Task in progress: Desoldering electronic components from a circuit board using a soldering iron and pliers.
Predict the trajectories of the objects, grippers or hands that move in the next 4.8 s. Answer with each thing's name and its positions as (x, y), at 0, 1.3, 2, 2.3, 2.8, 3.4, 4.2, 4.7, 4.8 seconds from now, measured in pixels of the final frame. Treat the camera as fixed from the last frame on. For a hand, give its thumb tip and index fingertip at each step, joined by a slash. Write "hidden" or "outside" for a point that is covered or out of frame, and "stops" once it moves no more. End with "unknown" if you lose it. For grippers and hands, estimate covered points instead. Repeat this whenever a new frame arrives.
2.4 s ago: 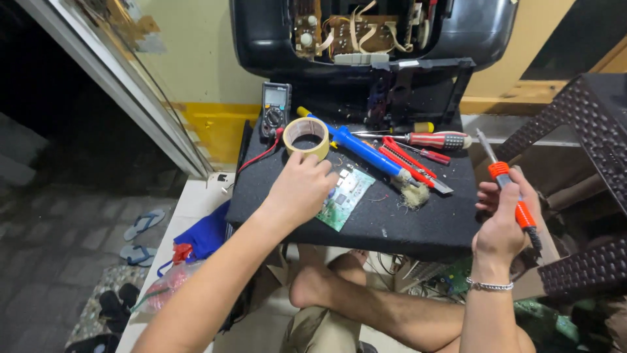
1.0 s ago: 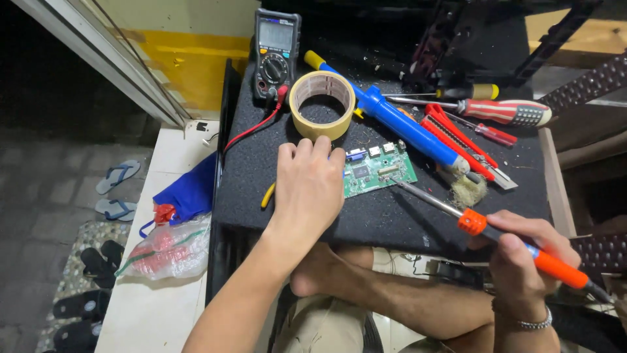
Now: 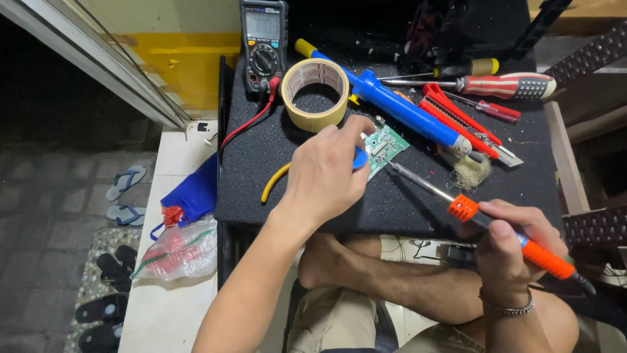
orange soldering iron: (478, 217) (487, 201) (486, 205) (489, 214) (473, 219) (467, 221) (464, 227) stops
small green circuit board: (370, 157) (425, 162) (425, 162) (425, 162) (425, 162) (425, 162) (425, 162) (387, 158) (385, 158)
blue solder wire spool: (358, 158) (435, 243) (429, 249) (372, 183) (377, 176) (379, 178) (378, 178) (344, 173) (345, 172)
left hand: (360, 160)/(366, 131) (448, 235)/(442, 208) (438, 236)/(439, 232) (379, 171)/(374, 170) (379, 168)/(377, 163) (382, 168)/(378, 163) (378, 169)/(377, 161) (355, 173)/(337, 153) (355, 172)/(337, 156)
right hand: (502, 228)/(492, 211) (466, 230)/(491, 201) (469, 209)/(488, 209) (489, 224)/(500, 204) (472, 228)/(475, 210) (465, 228)/(470, 212) (462, 233)/(467, 217) stops

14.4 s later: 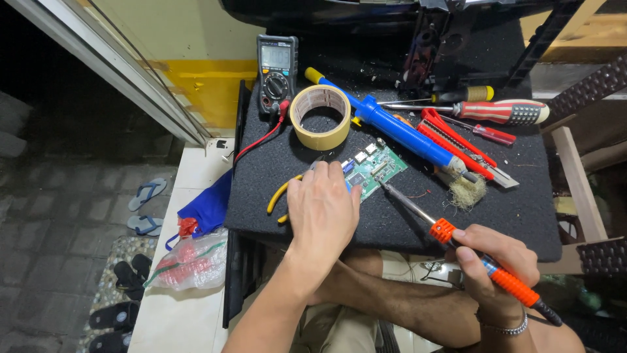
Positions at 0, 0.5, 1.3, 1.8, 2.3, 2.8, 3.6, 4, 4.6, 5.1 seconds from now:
right hand: (460, 252)/(459, 236) (461, 253)/(459, 236) (460, 251)/(460, 236) (465, 247)/(465, 231) (469, 242)/(469, 232) (468, 246)/(468, 234) (465, 247)/(467, 232) (461, 248)/(462, 232) stops

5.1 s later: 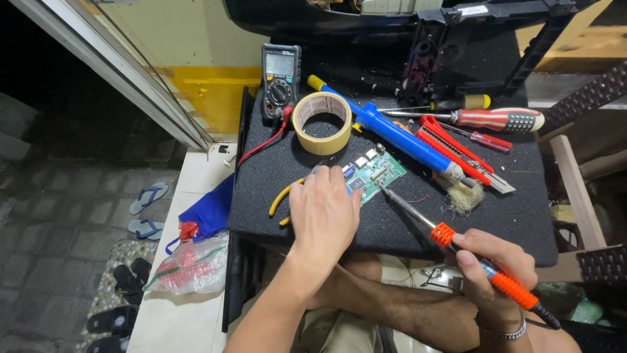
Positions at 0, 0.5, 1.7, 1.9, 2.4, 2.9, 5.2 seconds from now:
orange soldering iron: (456, 247) (454, 246) (455, 246) (457, 245) (454, 245) (480, 243) (521, 147)
right hand: (459, 255)/(460, 239) (458, 253)/(457, 239) (459, 253)/(458, 237) (462, 251)/(462, 236) (457, 253)/(458, 237) (488, 255)/(488, 236) (520, 141)/(514, 148)

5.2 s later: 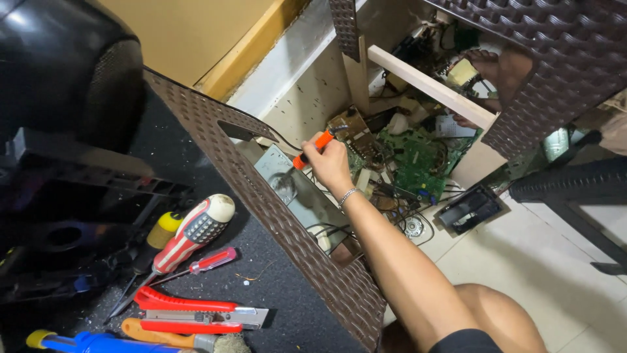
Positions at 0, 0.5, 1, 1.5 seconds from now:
orange soldering iron: (309, 153) (311, 178) (299, 199) hidden
right hand: (304, 146)/(308, 154) (311, 173)/(315, 174) (295, 208)/(303, 207) (225, 240)/(218, 223)

